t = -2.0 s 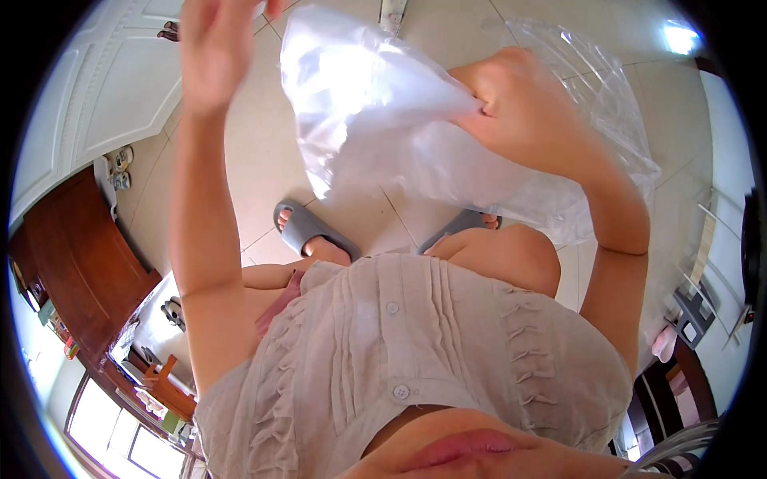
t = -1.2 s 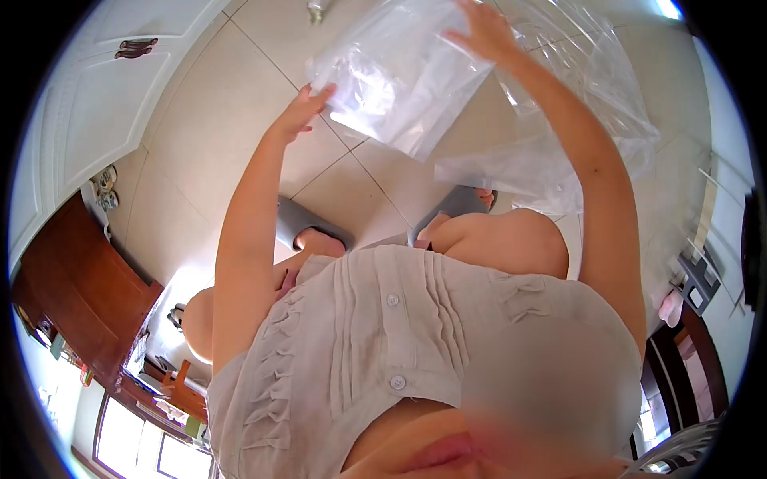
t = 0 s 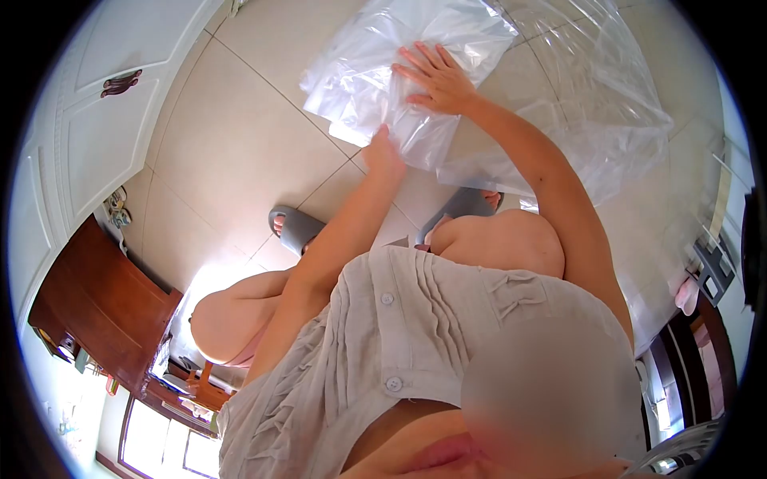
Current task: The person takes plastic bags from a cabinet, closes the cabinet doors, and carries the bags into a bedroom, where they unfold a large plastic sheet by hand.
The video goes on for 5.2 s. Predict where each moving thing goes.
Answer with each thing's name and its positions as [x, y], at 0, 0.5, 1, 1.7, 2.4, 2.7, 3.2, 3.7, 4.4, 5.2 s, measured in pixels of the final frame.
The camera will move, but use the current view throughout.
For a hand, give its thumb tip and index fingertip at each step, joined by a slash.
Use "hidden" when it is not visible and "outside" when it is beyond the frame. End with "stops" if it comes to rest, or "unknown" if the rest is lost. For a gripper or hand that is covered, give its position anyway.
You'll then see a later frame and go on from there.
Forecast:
folded bundle of clear plastic bags: [401, 74] [399, 77] [416, 52] [416, 47] [268, 54] [87, 200] [91, 265] hidden hidden hidden
left hand: [383, 124]/[383, 123] [392, 109]/[382, 98] [446, 44]/[437, 50] [438, 53]/[427, 33] [221, 106]/[249, 107] [80, 244]/[89, 203] [98, 300]/[94, 282] unknown
right hand: [410, 98]/[397, 66] [405, 96]/[394, 67] [426, 113]/[423, 104] [437, 41]/[440, 30] [254, 68]/[268, 47] unknown

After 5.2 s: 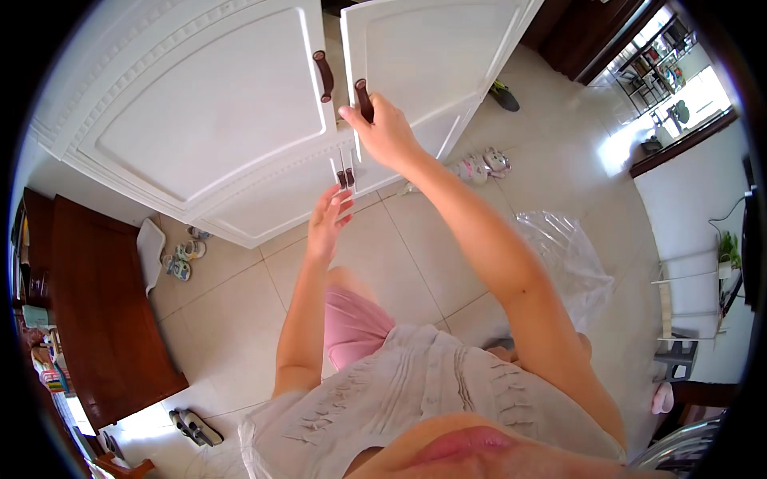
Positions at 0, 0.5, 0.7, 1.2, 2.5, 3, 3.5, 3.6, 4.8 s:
printed pale green plastic bag: hidden hidden hidden [396, 38] [422, 274] [419, 311] [452, 320] [450, 321] [488, 311]
white right-hinged cabinet door: [431, 54] [506, 105] [526, 113] [573, 127] [544, 105] stops
left hand: [335, 198]/[339, 187] [371, 13]/[358, 7] outside [393, 94]/[387, 90] [390, 286]/[388, 308] [297, 394]/[296, 389] [362, 404]/[363, 393] [364, 397]/[367, 388] [472, 279]/[460, 260]
right hand: [344, 110]/[365, 121] [468, 180]/[472, 185] [492, 193]/[497, 196] [575, 207]/[571, 205] [429, 272]/[437, 235] [500, 236]/[503, 243] [505, 254]/[512, 253] [503, 263]/[508, 259] [503, 300]/[493, 295]

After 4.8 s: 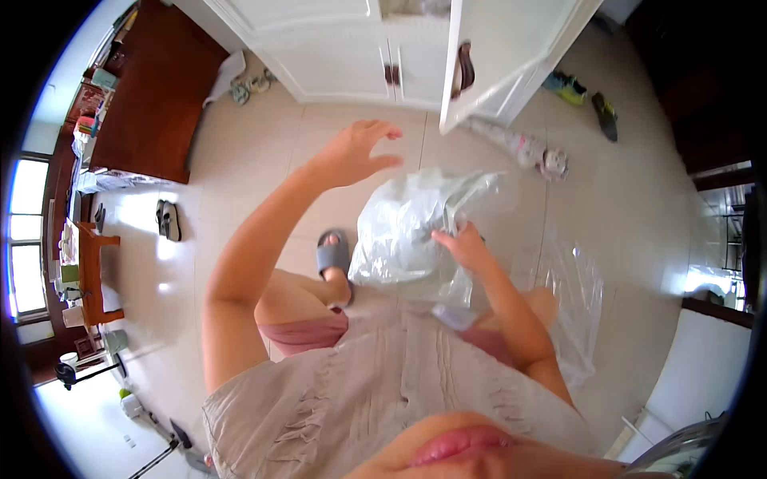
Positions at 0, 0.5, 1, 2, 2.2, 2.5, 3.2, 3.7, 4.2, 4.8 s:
printed pale green plastic bag: [413, 234] [398, 214] [332, 123] [352, 120] [386, 63] [459, 14] outside outside outside outside
white left-hinged cabinet door: [300, 12] [300, 12] [300, 12] [202, 48] [192, 65] [176, 91] [176, 100] [181, 96] [182, 96] [177, 102]
left hand: [393, 159]/[395, 136] [385, 213]/[379, 205] outside [226, 110]/[223, 106] [192, 131]/[197, 119] [157, 156]/[164, 145] [149, 164]/[152, 151] [151, 165]/[154, 152] [144, 161]/[150, 150] [142, 155]/[148, 147]
right hand: [435, 232]/[433, 225] [453, 181]/[479, 157] [370, 153]/[388, 159] [429, 113]/[444, 108] [454, 70]/[473, 71] [516, 48]/[515, 49] outside outside outside outside

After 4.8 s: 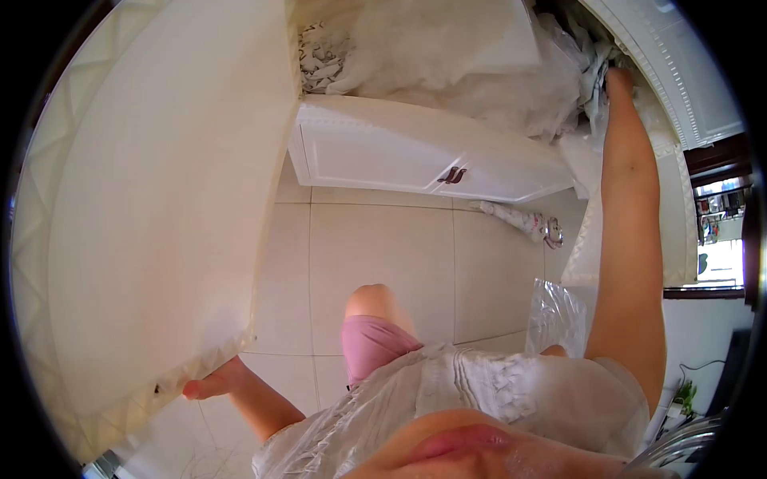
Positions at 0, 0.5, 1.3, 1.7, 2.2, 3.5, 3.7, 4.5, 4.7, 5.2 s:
printed pale green plastic bag: [593, 72] [622, 76] [654, 120] hidden hidden hidden hidden hidden hidden hidden
white right-hinged cabinet door: [665, 222] [665, 222] [665, 222] [665, 222] [631, 226] [617, 167] [603, 138] [592, 140] [589, 138] [557, 89]
white left-hinged cabinet door: [156, 216] [171, 197] [354, 120] [426, 25] [409, 19] [409, 19] [409, 19] [414, 17] [433, 19] [440, 21]
left hand: [176, 389]/[144, 335] [218, 405]/[176, 344] [492, 278]/[485, 283] [556, 149]/[564, 130] [551, 187]/[567, 175] [574, 150]/[572, 150] [495, 189]/[496, 189] [569, 107]/[558, 88] [579, 131]/[564, 106] [564, 111]/[559, 96]
right hand: [603, 62]/[609, 69] [575, 52]/[590, 38] [509, 254]/[509, 240] [606, 295]/[607, 287] [589, 252]/[595, 259] [577, 206]/[584, 211] [556, 147]/[561, 158] [559, 128]/[568, 133] [559, 128]/[566, 132] [550, 187]/[551, 180]

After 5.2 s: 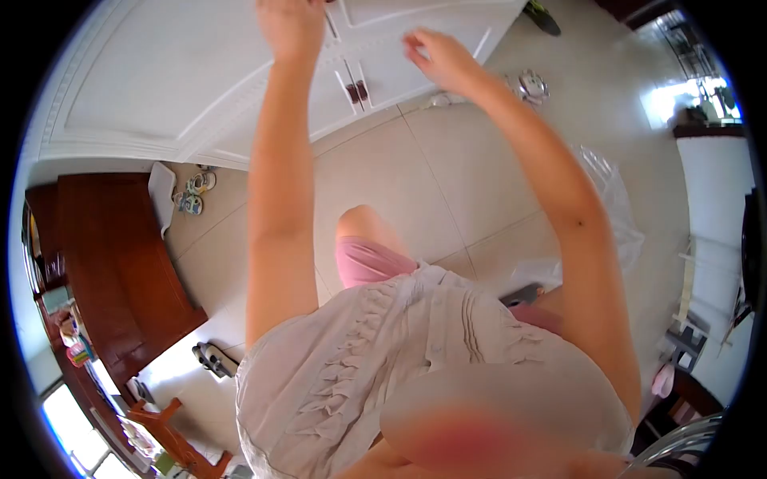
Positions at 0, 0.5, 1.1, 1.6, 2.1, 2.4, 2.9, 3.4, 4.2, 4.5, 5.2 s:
large clear plastic bag: [609, 216] [609, 216] [609, 216] [627, 250] [646, 230] [650, 213] hidden hidden hidden hidden hidden
left hand: outside [356, 44]/[325, 0] [351, 54]/[351, 21] [471, 216]/[469, 196] [504, 269]/[494, 266] [585, 279]/[566, 290] [694, 284]/[670, 307] unknown
right hand: [407, 52]/[408, 43] [555, 224]/[556, 219] [575, 259]/[584, 240] [566, 276]/[570, 271] [577, 246]/[575, 246] [637, 264]/[628, 272] unknown

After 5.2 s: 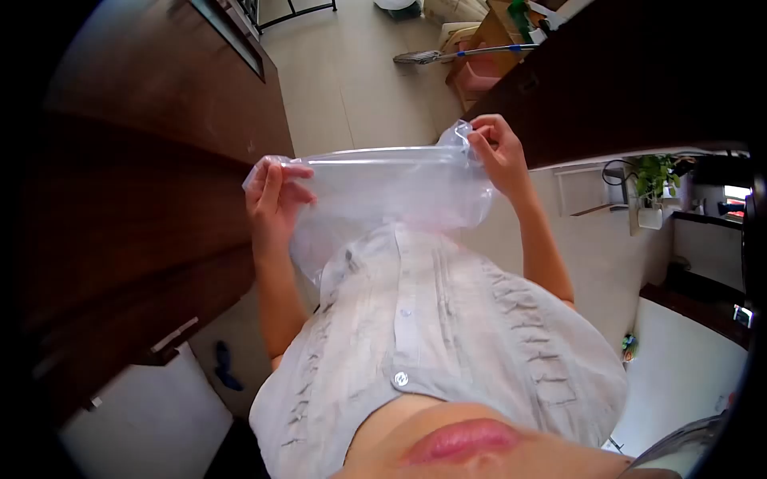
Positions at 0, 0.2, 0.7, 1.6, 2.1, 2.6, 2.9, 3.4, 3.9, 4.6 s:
large clear plastic bag: [378, 192] [344, 89] outside outside outside outside hidden hidden hidden hidden
left hand: [268, 165]/[284, 168] [236, 102]/[250, 100] outside unknown
right hand: [468, 135]/[475, 130] [408, 43]/[420, 35] outside outside outside outside outside unknown

